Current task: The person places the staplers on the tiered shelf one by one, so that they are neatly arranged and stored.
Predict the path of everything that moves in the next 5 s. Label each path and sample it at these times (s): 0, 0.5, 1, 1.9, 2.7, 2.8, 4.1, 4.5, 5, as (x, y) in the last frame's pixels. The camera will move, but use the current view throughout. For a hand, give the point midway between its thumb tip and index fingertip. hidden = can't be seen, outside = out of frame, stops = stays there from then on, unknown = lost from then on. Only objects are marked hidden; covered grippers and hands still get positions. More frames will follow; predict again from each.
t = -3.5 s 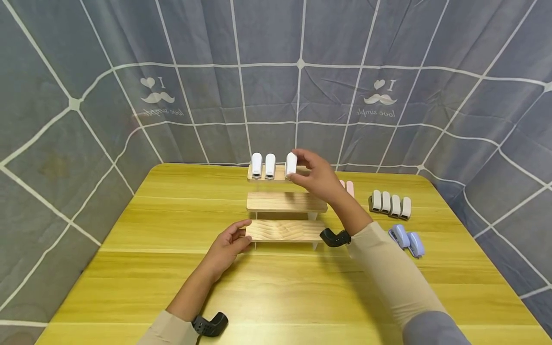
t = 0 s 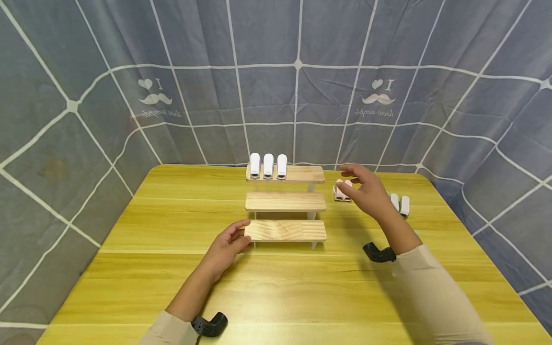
blue mini stapler: (414, 243) (414, 243) (414, 243) (415, 242) (417, 243) (417, 243) (416, 241) (418, 236) (414, 222)
right hand: (335, 176) (380, 207) (404, 222) (403, 234) (410, 240) (411, 240) (412, 239) (415, 236) (410, 219)

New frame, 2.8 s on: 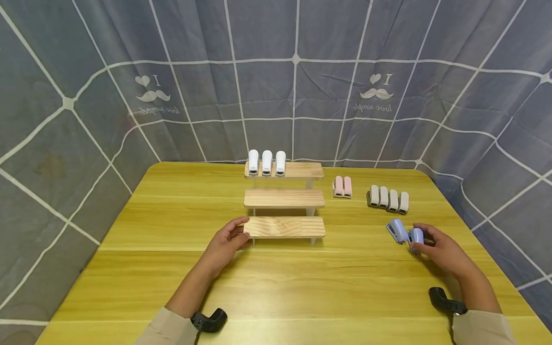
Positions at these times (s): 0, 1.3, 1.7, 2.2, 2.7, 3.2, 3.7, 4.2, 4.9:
blue mini stapler: (416, 239) (415, 237) (416, 232) (412, 217) (383, 202) (361, 191) (341, 180) (323, 169) (304, 161)
right hand: (410, 236) (411, 236) (414, 232) (409, 215) (379, 201) (358, 188) (337, 177) (319, 167) (299, 160)

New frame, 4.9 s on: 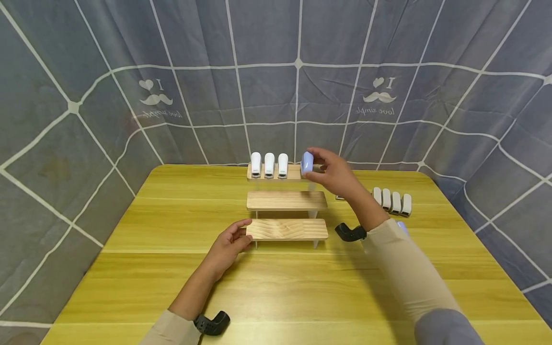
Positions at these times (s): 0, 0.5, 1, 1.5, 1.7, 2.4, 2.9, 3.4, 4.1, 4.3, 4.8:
blue mini stapler: (307, 164) (298, 165) stops
right hand: (302, 162) (293, 163) (291, 165) (291, 164) (291, 165) (294, 165) (330, 169) (374, 197) (394, 226) (392, 228) (398, 230)

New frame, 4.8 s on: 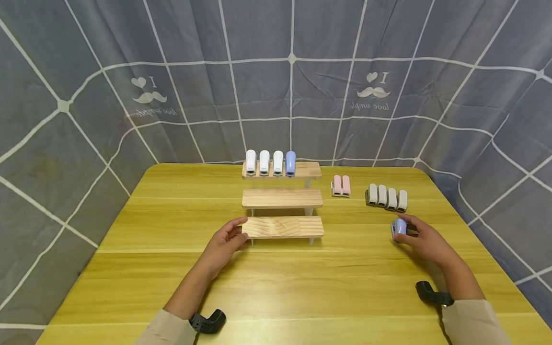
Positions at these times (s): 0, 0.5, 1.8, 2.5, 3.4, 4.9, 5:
blue mini stapler: (398, 228) (400, 229) (385, 216) (361, 195) (332, 173) (305, 163) (305, 164)
right hand: (394, 225) (396, 228) (382, 213) (357, 193) (327, 170) (299, 161) (300, 161)

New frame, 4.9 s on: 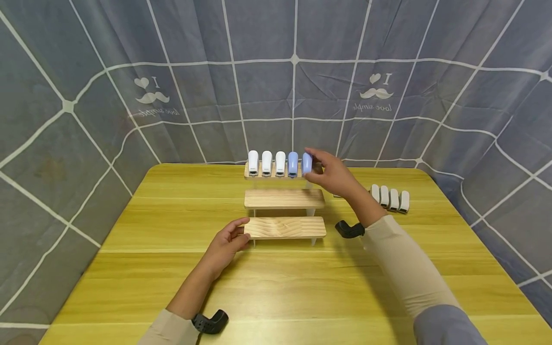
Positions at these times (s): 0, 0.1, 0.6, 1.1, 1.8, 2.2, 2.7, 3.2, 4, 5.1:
right hand: (302, 162) (302, 161) (305, 162) (322, 165) (349, 178) (348, 183) stops

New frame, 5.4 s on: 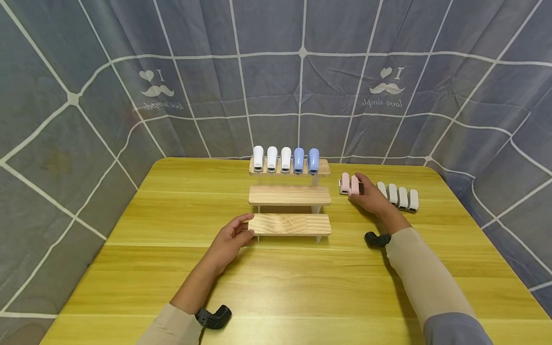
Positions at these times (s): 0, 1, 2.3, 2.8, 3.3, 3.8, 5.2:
pink mini stapler: (354, 185) (358, 186) (332, 182) (302, 187) (279, 192) (267, 192) (260, 192)
right hand: (351, 184) (356, 184) (327, 181) (296, 187) (273, 191) (261, 190) (254, 192)

